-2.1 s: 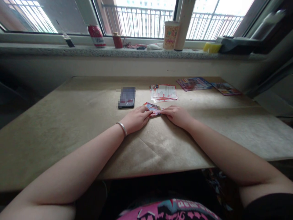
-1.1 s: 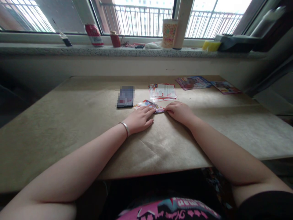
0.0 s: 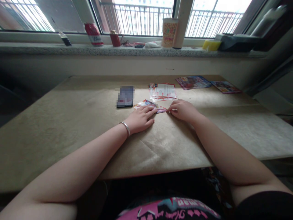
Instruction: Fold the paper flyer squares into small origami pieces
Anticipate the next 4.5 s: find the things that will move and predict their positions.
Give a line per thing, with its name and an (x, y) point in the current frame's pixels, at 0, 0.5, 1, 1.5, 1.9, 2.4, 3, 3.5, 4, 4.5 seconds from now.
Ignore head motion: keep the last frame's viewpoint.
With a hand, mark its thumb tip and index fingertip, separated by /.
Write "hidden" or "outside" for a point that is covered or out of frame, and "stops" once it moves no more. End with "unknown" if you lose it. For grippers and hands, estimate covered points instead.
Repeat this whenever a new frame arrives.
right hand: (171, 111)/(167, 112) (172, 111)/(168, 112) (175, 111)/(171, 113) (170, 110)/(166, 111) (165, 113)/(165, 114) (163, 114)/(161, 114) (163, 114)/(161, 115) (163, 114)/(161, 115) (162, 114)/(161, 115) (158, 113)/(159, 114)

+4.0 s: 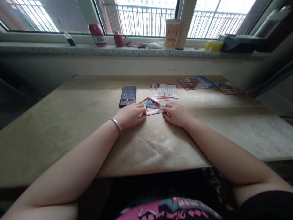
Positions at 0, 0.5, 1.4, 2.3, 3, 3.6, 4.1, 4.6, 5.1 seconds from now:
partly folded red-bordered flyer square: (153, 106) (153, 107) (157, 113) (155, 109) (155, 110) (156, 111) (156, 109) (155, 110) (156, 116)
left hand: (145, 116)/(146, 116) (150, 113)/(148, 115) (156, 114)/(153, 116) (149, 109)/(147, 110) (152, 110)/(150, 111) (156, 114)/(153, 115) (154, 112)/(150, 114) (145, 109)/(143, 110) (152, 118)/(155, 111)
right hand: (164, 114)/(164, 115) (160, 113)/(161, 114) (161, 115)/(160, 116) (171, 112)/(171, 111) (162, 111)/(163, 113) (159, 115)/(159, 116) (166, 113)/(165, 114) (169, 112)/(169, 113) (167, 111)/(166, 113)

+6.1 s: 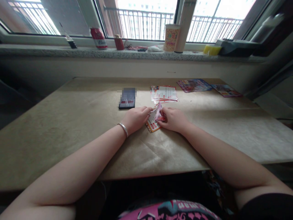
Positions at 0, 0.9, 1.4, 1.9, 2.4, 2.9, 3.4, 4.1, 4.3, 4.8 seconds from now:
partly folded red-bordered flyer square: (155, 119) (156, 114) (155, 114) (156, 114) (156, 114) (154, 113) (154, 113) (155, 112) (154, 112) (153, 110)
left hand: (148, 115)/(152, 111) (147, 115)/(147, 112) (149, 116)/(149, 113) (152, 122)/(154, 113) (153, 124)/(152, 112) (153, 131)/(155, 114) (152, 132)/(154, 113) (152, 133)/(156, 116) (152, 128)/(155, 118) (149, 117)/(149, 118)
right hand: (158, 121)/(162, 116) (168, 113)/(167, 113) (166, 115)/(159, 113) (161, 120)/(158, 114) (167, 117)/(163, 115) (165, 121)/(159, 115) (166, 118)/(161, 116) (163, 116)/(162, 117) (165, 116)/(162, 117) (163, 118)/(160, 119)

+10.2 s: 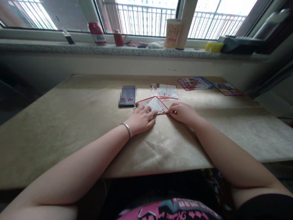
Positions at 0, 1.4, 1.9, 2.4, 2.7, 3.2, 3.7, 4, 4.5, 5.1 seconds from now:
left hand: (155, 121)/(158, 112) (160, 123)/(162, 112) (160, 123)/(162, 113) (160, 123)/(162, 113) (160, 123)/(162, 113) (160, 123)/(163, 112) (159, 122)/(163, 116) (155, 113)/(148, 94) (157, 122)/(159, 122) (155, 127)/(159, 122)
right hand: (170, 113)/(166, 114) (169, 113)/(164, 114) (172, 114)/(168, 115) (177, 113)/(173, 115) (175, 111)/(170, 112) (174, 114)/(171, 116) (172, 114)/(171, 115) (170, 115)/(168, 116) (176, 116)/(174, 118) (173, 116)/(172, 117)

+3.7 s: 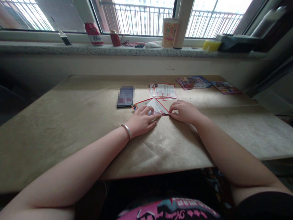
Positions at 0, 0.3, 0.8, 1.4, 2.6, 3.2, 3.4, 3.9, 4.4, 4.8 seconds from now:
left hand: (157, 122)/(161, 116) (152, 113)/(146, 94) (154, 123)/(157, 122) (153, 127)/(157, 122) (148, 111)/(146, 112) (148, 110)/(145, 112) (148, 110)/(146, 112) (150, 111)/(147, 113) (151, 120)/(157, 117) (153, 119)/(157, 115)
right hand: (170, 114)/(169, 114) (168, 115)/(166, 116) (174, 115)/(172, 118) (171, 116)/(170, 117) (165, 115)/(162, 116) stops

